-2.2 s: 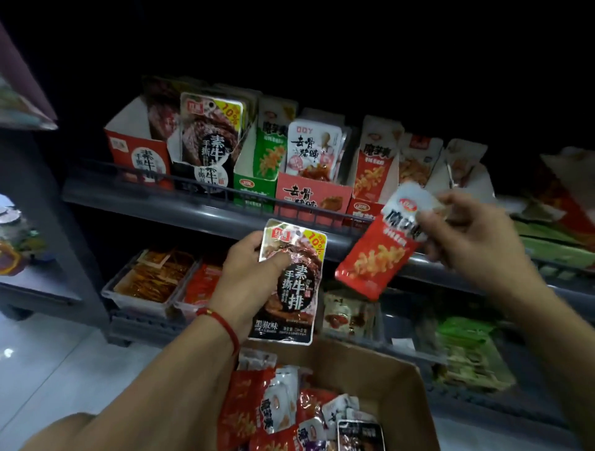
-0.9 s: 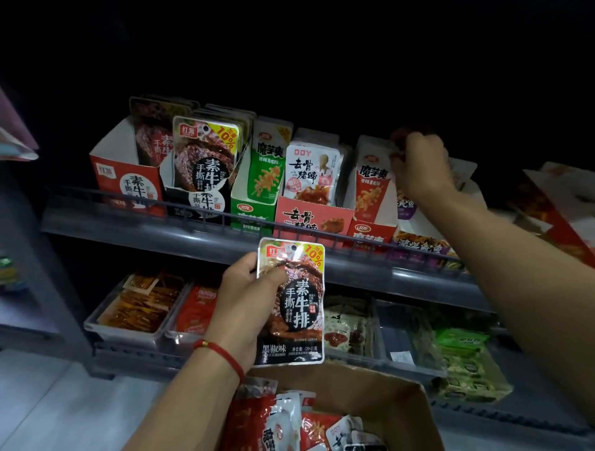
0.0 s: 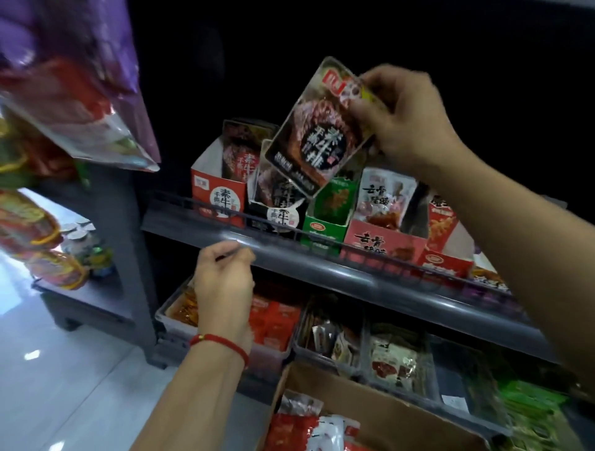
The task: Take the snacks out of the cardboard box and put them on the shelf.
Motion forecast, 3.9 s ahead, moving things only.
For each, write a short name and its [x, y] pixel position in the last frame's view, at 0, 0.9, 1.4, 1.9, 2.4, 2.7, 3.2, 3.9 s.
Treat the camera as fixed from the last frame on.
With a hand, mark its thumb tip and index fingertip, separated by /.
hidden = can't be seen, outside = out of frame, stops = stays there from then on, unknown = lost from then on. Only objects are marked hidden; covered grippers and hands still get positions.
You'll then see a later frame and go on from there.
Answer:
black vegetarian steak packet: [323, 128] [285, 184] stops
black vegetarian steak packet: outside outside outside outside outside [489, 450] [497, 417] [490, 393]
purple and white squid snack packet: hidden hidden outside outside outside outside [435, 385] [413, 418]
left hand: [245, 249]/[240, 239] [273, 259]/[278, 253] [383, 435]/[391, 428] outside outside/[406, 441] [413, 441]/[410, 417] [375, 369]/[384, 365] [392, 430]/[387, 408]
right hand: [351, 99]/[353, 95] [328, 186]/[322, 173] outside outside outside outside/[447, 436] [501, 392]/[486, 388] [498, 395]/[482, 364]

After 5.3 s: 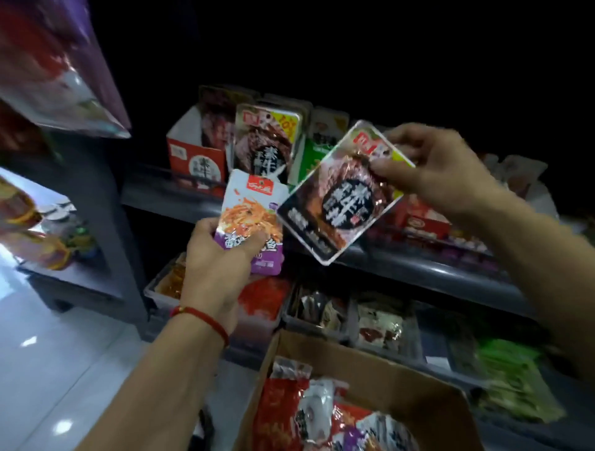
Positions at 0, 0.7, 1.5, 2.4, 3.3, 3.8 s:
black vegetarian steak packet: [346, 192] [261, 132] [261, 149] stops
purple and white squid snack packet: [252, 223] [199, 214] [338, 236] [499, 149] [466, 188] [465, 189]
left hand: [267, 233]/[244, 224] [214, 216]/[194, 213] [335, 254]/[327, 237] [347, 247]/[341, 238] [349, 253]/[343, 242] [351, 263]/[347, 252]
right hand: [374, 166]/[377, 153] [264, 101]/[267, 83] [362, 204]/[357, 204] [540, 133]/[541, 140] [486, 167]/[487, 159] [494, 160]/[493, 145]

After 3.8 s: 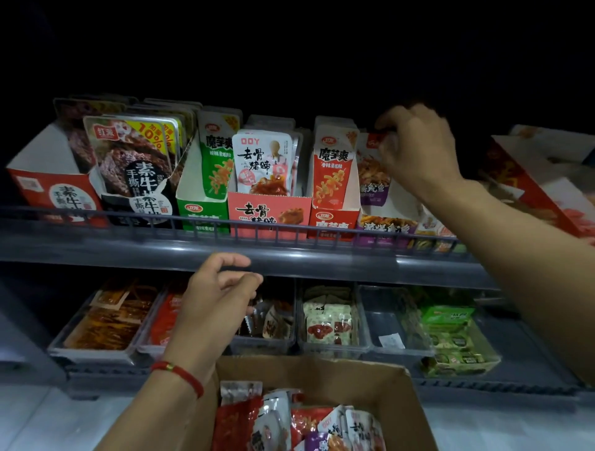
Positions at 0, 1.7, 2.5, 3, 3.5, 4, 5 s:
black vegetarian steak packet: hidden outside [337, 401] [277, 359] [309, 359] [287, 306] [193, 265]
white and pink pork trotter packet: hidden outside [357, 427] [346, 377] [338, 399] [318, 342] [260, 161]
left hand: [259, 275]/[253, 264] outside/[276, 443] [328, 386]/[339, 367] [279, 372]/[266, 360] [333, 391]/[309, 356] [297, 351]/[290, 323] [168, 283]/[167, 254]
right hand: [388, 138]/[385, 123] [351, 449]/[332, 427] [357, 372]/[344, 376] [352, 400]/[334, 369] [353, 384]/[357, 349] [345, 330]/[348, 310] [270, 148]/[274, 130]

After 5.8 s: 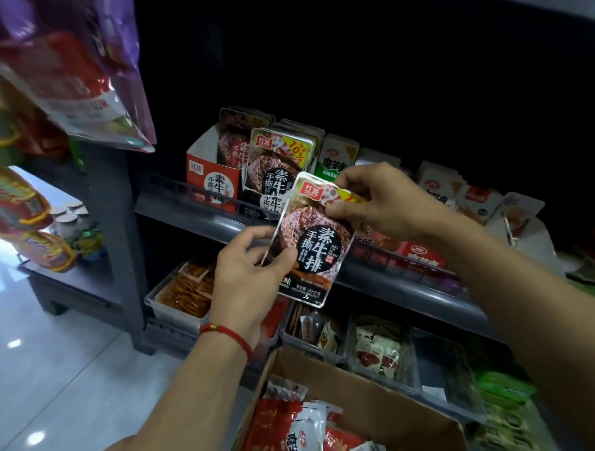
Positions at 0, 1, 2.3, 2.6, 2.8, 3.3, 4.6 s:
black vegetarian steak packet: [313, 239] [287, 139] [266, 170] stops
purple and white squid snack packet: outside outside outside outside outside outside [447, 419]
red konjac snack packet: outside outside outside outside outside [362, 433] [379, 376]
left hand: [296, 248]/[285, 232] [226, 240]/[217, 225] [328, 449]/[323, 433] outside outside [360, 439]/[359, 431] [394, 410]/[389, 383]
right hand: [327, 211]/[336, 205] [291, 102]/[299, 92] outside outside/[331, 444] outside [389, 440]/[386, 416] [421, 375]/[425, 349]

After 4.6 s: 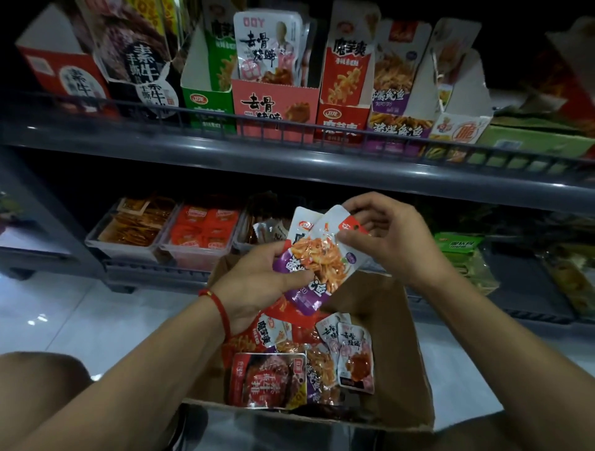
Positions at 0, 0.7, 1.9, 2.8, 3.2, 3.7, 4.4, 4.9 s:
purple and white squid snack packet: [321, 259] [423, 107] [398, 73] [393, 74] [393, 74] [399, 69] [397, 75] [397, 75]
red konjac snack packet: [297, 249] [286, 190] [284, 183] [372, 21] [351, 65] [348, 69] stops
left hand: [316, 275]/[315, 255] [287, 174]/[296, 173] [285, 176]/[289, 163] [259, 179]/[259, 158] [264, 177]/[265, 156] [267, 181]/[267, 159] [272, 190]/[273, 168] [299, 287]/[304, 285]
right hand: [338, 239]/[342, 215] [470, 67]/[464, 58] [411, 24]/[415, 6] outside [356, 26]/[368, 1] [424, 22]/[438, 10] [430, 31]/[444, 13] [331, 279]/[332, 266]

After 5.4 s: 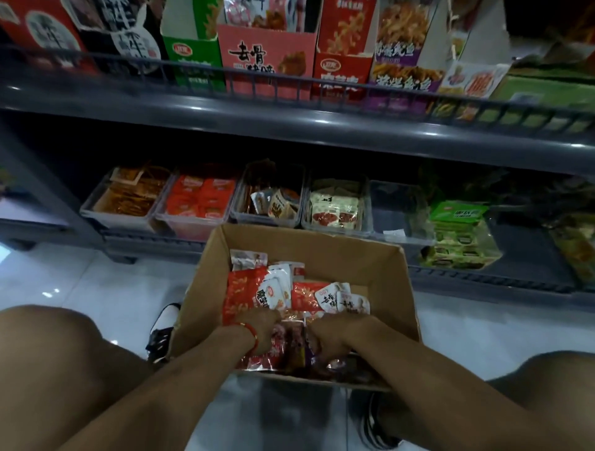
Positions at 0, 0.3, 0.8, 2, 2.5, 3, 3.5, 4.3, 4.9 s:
red vegetarian steak packet: [270, 348] [275, 351] [287, 292] [348, 171] [323, 136] [312, 126] [310, 126] [247, 78] outside
white and green vegetable snack packet: [337, 363] [336, 364] [356, 293] outside outside outside outside outside hidden
left hand: [263, 339]/[279, 320] [265, 345]/[279, 310] [292, 278]/[289, 276] [361, 171]/[347, 141] [325, 131]/[326, 113] [316, 123]/[316, 104] [317, 127]/[315, 105] [264, 116]/[254, 92] outside
right hand: [321, 359]/[317, 345] [330, 347]/[324, 348] [353, 274]/[350, 280] outside outside outside outside [274, 51]/[277, 31] outside

